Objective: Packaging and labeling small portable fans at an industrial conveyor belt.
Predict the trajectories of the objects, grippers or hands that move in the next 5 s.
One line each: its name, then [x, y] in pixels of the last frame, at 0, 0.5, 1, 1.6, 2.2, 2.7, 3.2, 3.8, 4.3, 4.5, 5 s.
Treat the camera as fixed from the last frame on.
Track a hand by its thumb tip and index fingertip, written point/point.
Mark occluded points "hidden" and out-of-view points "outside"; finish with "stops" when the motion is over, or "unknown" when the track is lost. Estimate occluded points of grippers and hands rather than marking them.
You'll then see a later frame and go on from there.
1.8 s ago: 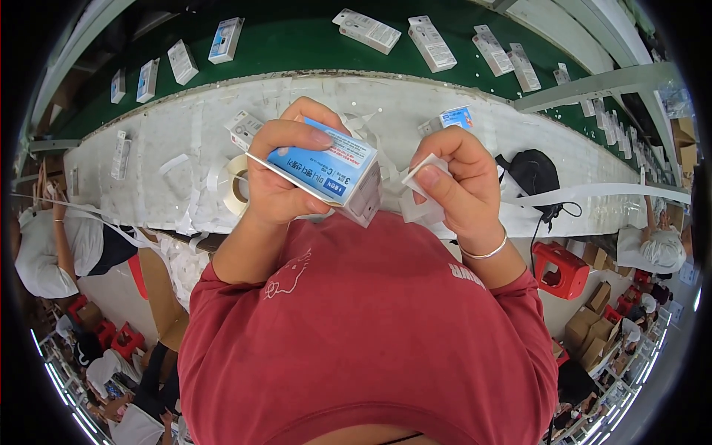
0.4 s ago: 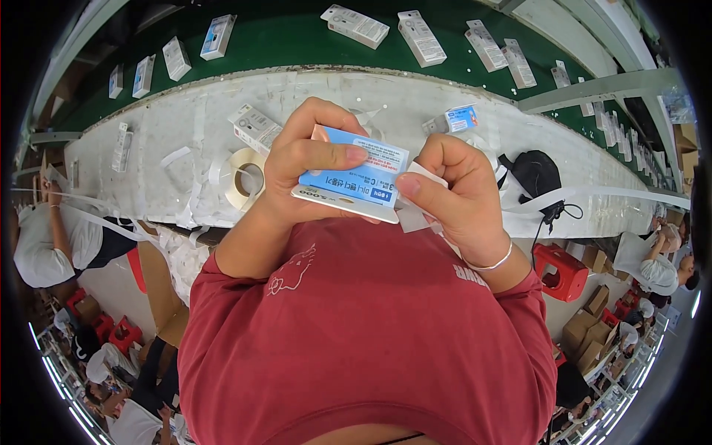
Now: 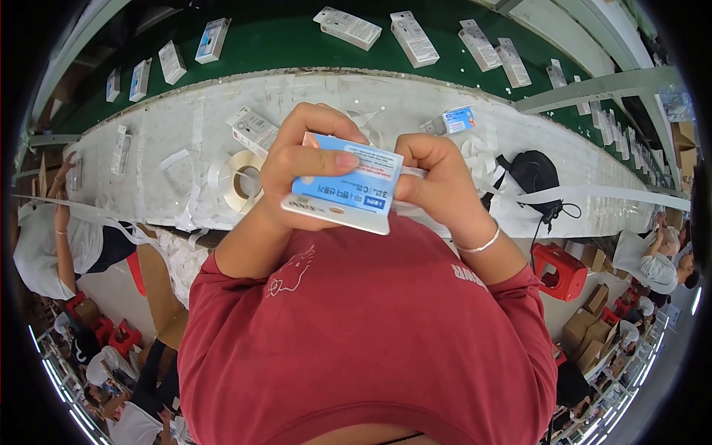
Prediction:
blue and white mini fan box: [345, 181] [355, 146] [248, 34] [235, 46] stops
blue and white mini fan box: [348, 28] [348, 28] [348, 28] [338, 31] [348, 96] [366, 220] [359, 197] [364, 205] [363, 213] [362, 223] [346, 182]
white sticker backing strip: [414, 178] [417, 126] [437, 83] [476, 52] [463, 130] [450, 150] [434, 125] [435, 137] [436, 138] [440, 143] [432, 153]
left hand: [371, 198]/[360, 166] [359, 139]/[359, 101] outside [343, 11]/outside unknown
right hand: [376, 189]/[411, 185] [384, 127]/[418, 129] [436, 83]/[447, 89] [479, 43]/[476, 52] [461, 118]/[464, 127] [444, 151]/[449, 146] [432, 142]/[433, 129] [435, 132]/[441, 124] [435, 142]/[445, 134] [436, 149]/[445, 141] [436, 143]/[438, 143]

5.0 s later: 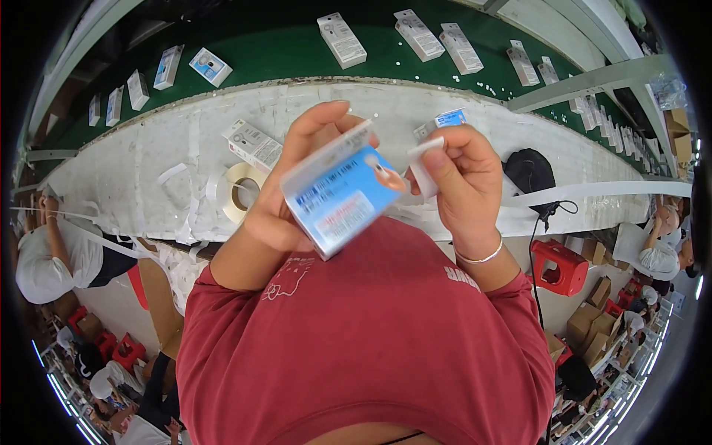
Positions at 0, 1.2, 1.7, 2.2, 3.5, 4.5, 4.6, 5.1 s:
blue and white mini fan box: [343, 191] [356, 216] [352, 225] [351, 206] [320, 200] [305, 211] [303, 210] [340, 181]
white sticker backing strip: [424, 162] [409, 210] [414, 216] [408, 227] [385, 220] [378, 284] [372, 286] [399, 206]
left hand: [301, 242]/[354, 111] [360, 224]/[363, 191] [344, 234]/[336, 201] [372, 250]/[347, 212] [346, 259]/[312, 217] [337, 269]/[299, 235] [337, 267]/[296, 232] [354, 235]/[305, 168]
right hand: [427, 152]/[429, 152] [405, 202]/[411, 199] [410, 194]/[415, 209] [402, 195]/[416, 215] [379, 235]/[397, 210] [362, 328]/[351, 214] [353, 330]/[339, 220] [376, 230]/[382, 156]

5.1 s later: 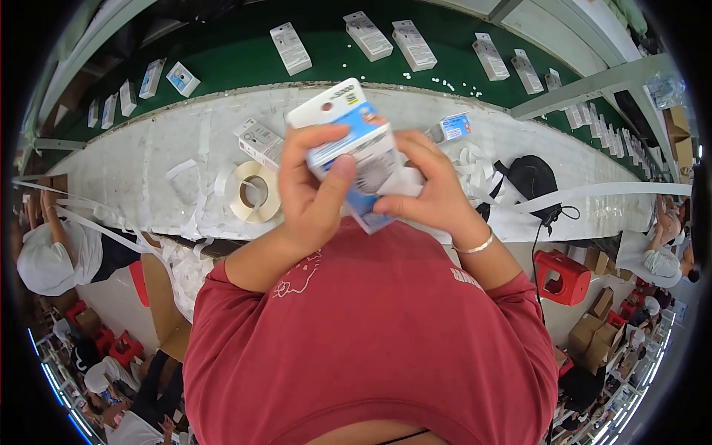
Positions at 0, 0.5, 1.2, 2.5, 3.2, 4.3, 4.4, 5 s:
blue and white mini fan box: [350, 154] [326, 171] [369, 203] [372, 224] [379, 227] [350, 178] [350, 179] [349, 184]
white sticker backing strip: [403, 182] [431, 137] [413, 140] [423, 155] [421, 164] [409, 216] [409, 211] [407, 205]
left hand: [362, 195]/[321, 137] [358, 207]/[342, 74] [391, 137]/[397, 148] [390, 152]/[415, 150] [397, 159]/[407, 160] [358, 249]/[358, 187] [356, 254]/[356, 186] [361, 241]/[360, 183]
right hand: [381, 203]/[388, 138] [407, 156]/[404, 143] [421, 132]/[412, 135] [421, 166]/[429, 149] [418, 161]/[425, 157] [399, 209]/[405, 204] [394, 206]/[403, 201] [380, 200]/[397, 193]

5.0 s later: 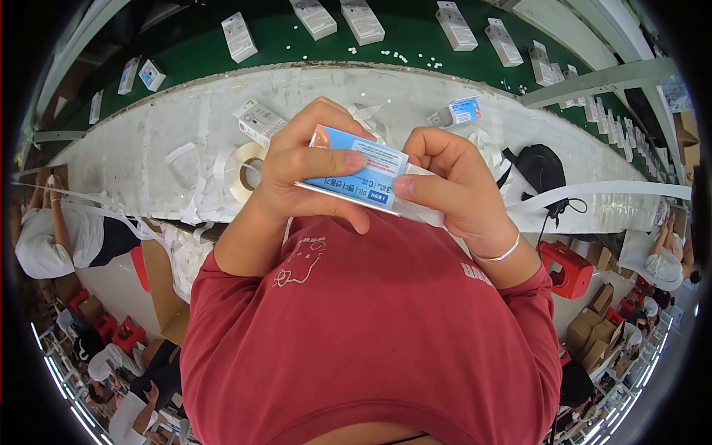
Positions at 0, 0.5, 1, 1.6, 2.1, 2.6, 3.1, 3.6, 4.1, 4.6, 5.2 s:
blue and white mini fan box: [354, 169] [334, 161] [348, 160] [368, 93] [401, 7] [366, 9] stops
blue and white mini fan box: [362, 20] [362, 20] [362, 20] [362, 20] [362, 20] outside [367, 89] [357, 176] [342, 169] [363, 186] [375, 171]
white sticker backing strip: [421, 195] [435, 170] [411, 178] [463, 67] [508, 44] [506, 45] [467, 35] [436, 120] [466, 165] [445, 186] [453, 208]
left hand: [366, 235]/[367, 168] [348, 238]/[335, 147] [357, 216]/[343, 128] [395, 25]/[388, 13] [423, 11]/outside outside [408, 13]/[440, 9] [318, 230]/[406, 116] [343, 225]/[366, 109] [347, 218]/[328, 116] [386, 238]/[375, 173]
right hand: [389, 189]/[409, 180] [399, 185]/[418, 167] [374, 192]/[378, 134] [444, 66]/[454, 33] [505, 47]/[504, 41] [507, 40]/[503, 42] [469, 33]/[476, 14] [446, 133]/[443, 105] [469, 150]/[467, 156] [444, 162]/[446, 175] [450, 180]/[458, 200]

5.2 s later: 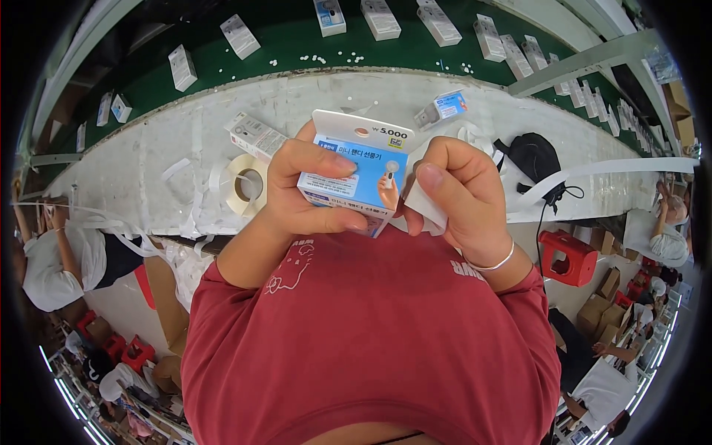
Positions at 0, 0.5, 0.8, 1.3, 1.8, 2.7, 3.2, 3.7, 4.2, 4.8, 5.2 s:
blue and white mini fan box: [358, 172] [360, 172] [355, 169] [359, 176] [351, 177] [358, 193] [366, 167] [333, 181] [361, 188] [357, 187] [305, 197]
white sticker backing strip: [424, 200] [427, 204] [425, 202] [413, 206] [402, 210] [419, 192] [399, 174] [439, 134] [397, 111] [383, 111] [386, 167]
left hand: [362, 235]/[341, 172] [364, 236]/[342, 181] [359, 234]/[332, 180] [362, 241]/[337, 192] [360, 234]/[331, 187] [376, 230]/[355, 207] [369, 188]/[339, 124] [351, 188]/[344, 112] [372, 106]/[382, 111] [354, 126]/[359, 125] [290, 218]/[296, 158]
right hand: [418, 172]/[429, 192] [435, 171]/[440, 193] [432, 168]/[437, 190] [400, 177]/[413, 196] [379, 178]/[397, 193] [394, 212]/[404, 189] [400, 139]/[384, 154] [450, 103]/[432, 127] [401, 79]/[417, 118] [390, 98]/[385, 101] [379, 152]/[382, 161]

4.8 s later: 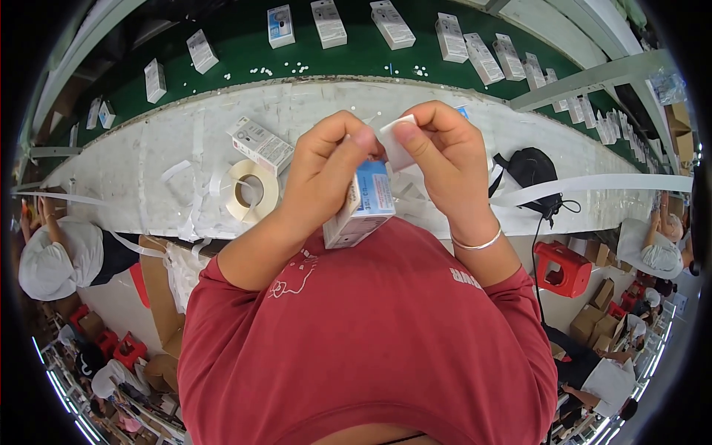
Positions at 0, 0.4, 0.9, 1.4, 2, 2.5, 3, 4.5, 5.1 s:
blue and white mini fan box: [362, 204] [310, 210] [335, 195] [337, 194] [334, 195] [324, 186] [314, 39] [313, 19] [313, 19]
blue and white mini fan box: [392, 24] [392, 24] [392, 24] [392, 24] [392, 24] [392, 24] [392, 24] outside [372, 155]
white sticker backing strip: [397, 142] [396, 195] [370, 243] [374, 239] [379, 230] [375, 213] [434, 160] [461, 97] [446, 128]
left hand: [367, 154]/[372, 153] [301, 240]/[308, 181] [330, 263]/[323, 219] [334, 256]/[325, 212] [338, 248]/[324, 209] [334, 242]/[306, 184] [325, 13]/outside outside [373, 165]/[398, 104]
right hand: [405, 130]/[400, 132] [391, 180]/[392, 189] [362, 226]/[367, 236] [360, 222]/[371, 231] [352, 220]/[378, 220] [344, 214]/[383, 206] [430, 145]/[443, 161] [454, 88]/[458, 89] [450, 99]/[446, 113]

